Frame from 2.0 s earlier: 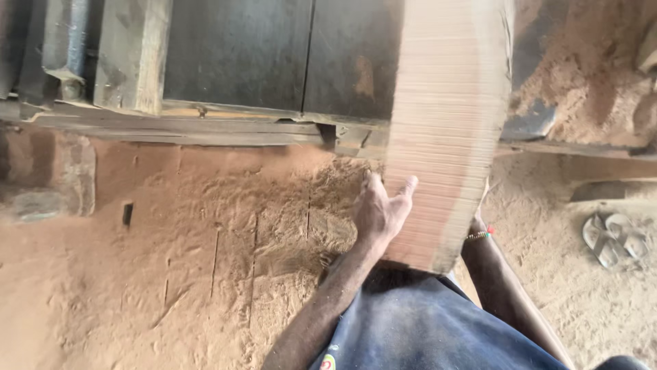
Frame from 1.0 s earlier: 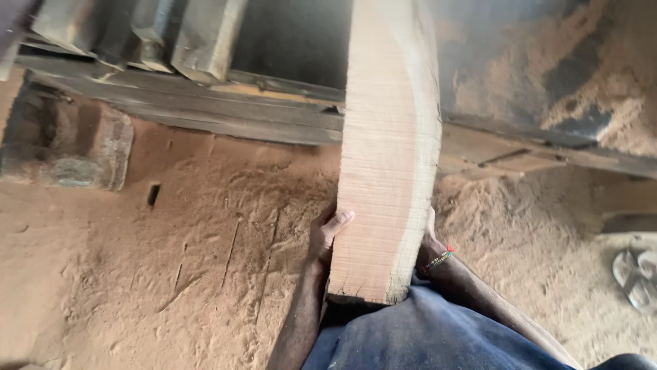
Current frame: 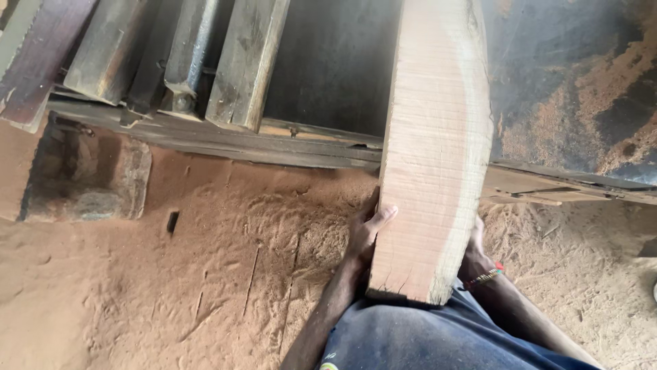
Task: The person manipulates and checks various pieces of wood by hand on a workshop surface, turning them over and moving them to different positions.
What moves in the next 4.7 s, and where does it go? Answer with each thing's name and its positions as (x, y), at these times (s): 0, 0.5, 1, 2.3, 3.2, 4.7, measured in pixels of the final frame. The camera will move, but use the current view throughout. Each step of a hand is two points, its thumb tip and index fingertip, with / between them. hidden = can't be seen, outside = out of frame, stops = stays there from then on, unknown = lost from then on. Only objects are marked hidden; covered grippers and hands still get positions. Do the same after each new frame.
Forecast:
pale wood slab with curved edge: (435, 149) (428, 134) (431, 169) (420, 170) (421, 157) (431, 181)
left hand: (390, 212)/(386, 188) (390, 195)/(376, 168) (389, 234)/(386, 204) (381, 228)/(376, 198) (376, 219)/(373, 194) (384, 265)/(376, 228)
right hand: (468, 204)/(443, 206) (483, 111)/(490, 116) unknown

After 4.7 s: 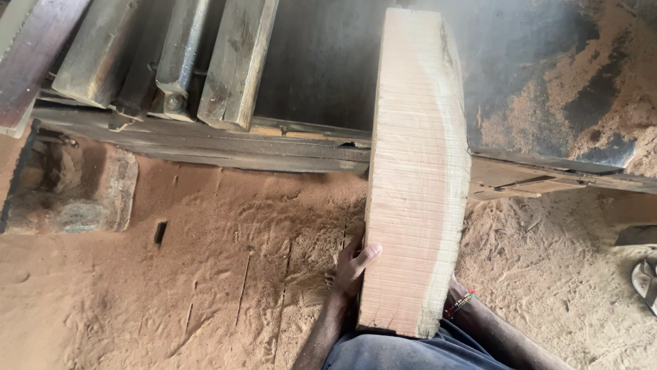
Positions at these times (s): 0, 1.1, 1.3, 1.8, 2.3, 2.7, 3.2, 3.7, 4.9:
pale wood slab with curved edge: (419, 173) (422, 153) (423, 146) (427, 136) (427, 126) (431, 118) (435, 102) (437, 78) (426, 86)
left hand: (378, 248)/(369, 218) (379, 221)/(371, 199) (384, 212)/(376, 192) (390, 203)/(380, 184) (391, 190)/(378, 177) (393, 196)/(391, 174) (402, 181)/(394, 162) (405, 151)/(402, 136) (393, 141)/(380, 132)
right hand: (423, 239)/(402, 243) (430, 220)/(408, 224) (434, 211)/(412, 215) (439, 205)/(416, 209) (466, 196)/(452, 199) (474, 177)/(470, 168) (454, 160)/(468, 155) (457, 131)/(472, 131) (447, 145)/(453, 120)

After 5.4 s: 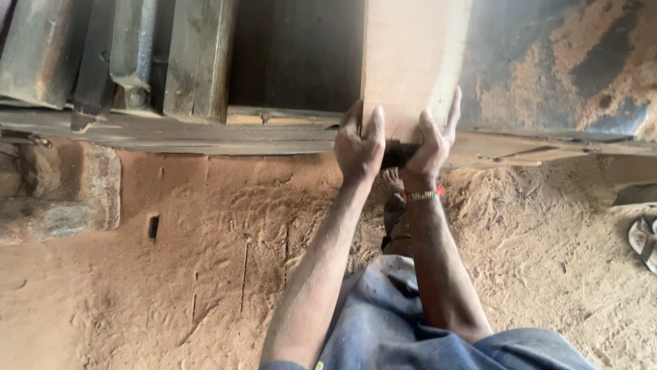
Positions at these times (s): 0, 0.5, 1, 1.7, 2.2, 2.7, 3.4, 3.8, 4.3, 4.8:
pale wood slab with curved edge: (413, 53) (417, 20) (414, 2) outside outside outside outside outside outside outside
left hand: (376, 108)/(361, 99) (377, 92)/(361, 87) (375, 75)/(359, 73) (378, 41)/(366, 41) (372, 19)/(362, 23) (372, 6)/(363, 13) outside outside outside outside
right hand: (426, 111)/(433, 108) (428, 92)/(461, 63) (426, 69)/(457, 47) (429, 43)/(458, 18) (430, 25)/outside outside outside outside outside outside

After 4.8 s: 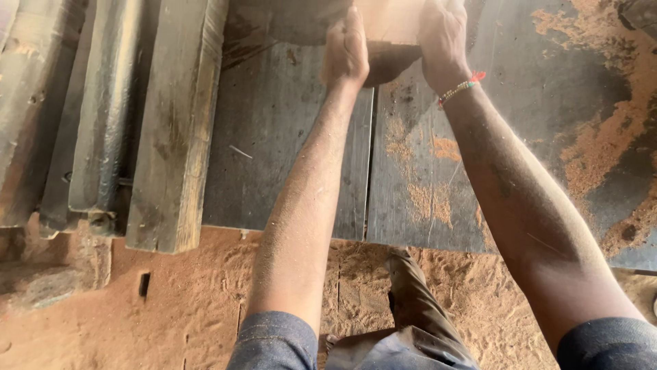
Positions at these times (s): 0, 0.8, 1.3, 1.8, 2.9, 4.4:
pale wood slab with curved edge: (394, 21) (401, 21) (442, 12) (461, 242) (392, 232) (393, 128)
left hand: (347, 8)/(359, 40) (253, 7)/(250, 8) (327, 174)/(325, 169) (409, 332)/(401, 291) (374, 344)/(357, 312) (384, 201)/(364, 185)
right hand: (433, 24)/(428, 18) (434, 3)/outside (473, 3)/outside (422, 349)/(446, 304) (400, 341)/(422, 303) (395, 201)/(404, 173)

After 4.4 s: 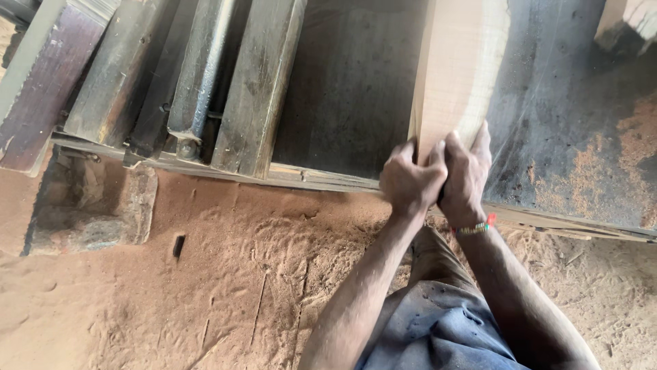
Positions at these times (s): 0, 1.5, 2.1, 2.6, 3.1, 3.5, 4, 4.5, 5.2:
pale wood slab with curved edge: (459, 67) (464, 58) (460, 42) (451, 21) outside hidden hidden hidden hidden
reddish wood plank with cracked end: (628, 21) (628, 21) (628, 21) (629, 25) (644, 23) (511, 149) (435, 227) (443, 201) (456, 154)
left hand: (440, 145)/(417, 137) (437, 115)/(422, 100) (435, 72)/(422, 69) (422, 37)/(399, 41) (394, 96)/(383, 103) (441, 227)/(416, 198) (393, 299)/(393, 286) (419, 293)/(407, 279) (435, 239)/(406, 218)
right hand: (455, 136)/(463, 115) (463, 119)/(481, 95) (485, 76)/(485, 58) (611, 45)/outside (589, 41)/(654, 26) (451, 237)/(515, 207) (449, 303)/(464, 273) (451, 282)/(471, 260) (462, 224)/(486, 209)

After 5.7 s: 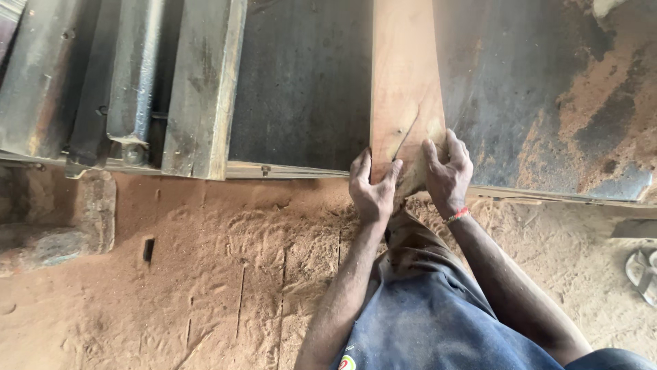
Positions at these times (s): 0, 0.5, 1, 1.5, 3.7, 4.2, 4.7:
reddish wood plank with cracked end: (407, 87) (407, 66) (412, 37) (410, 23) hidden (419, 55) (371, 149)
left hand: (399, 163)/(370, 148) (396, 127)/(371, 116) (374, 93)/(377, 83) (369, 66)/(376, 62) (394, 125)/(387, 130) (394, 146)/(375, 138) (338, 231)/(335, 211)
right hand: (427, 142)/(445, 130) (429, 106)/(443, 97) (437, 69)/(437, 74) (436, 39)/(439, 52) unknown

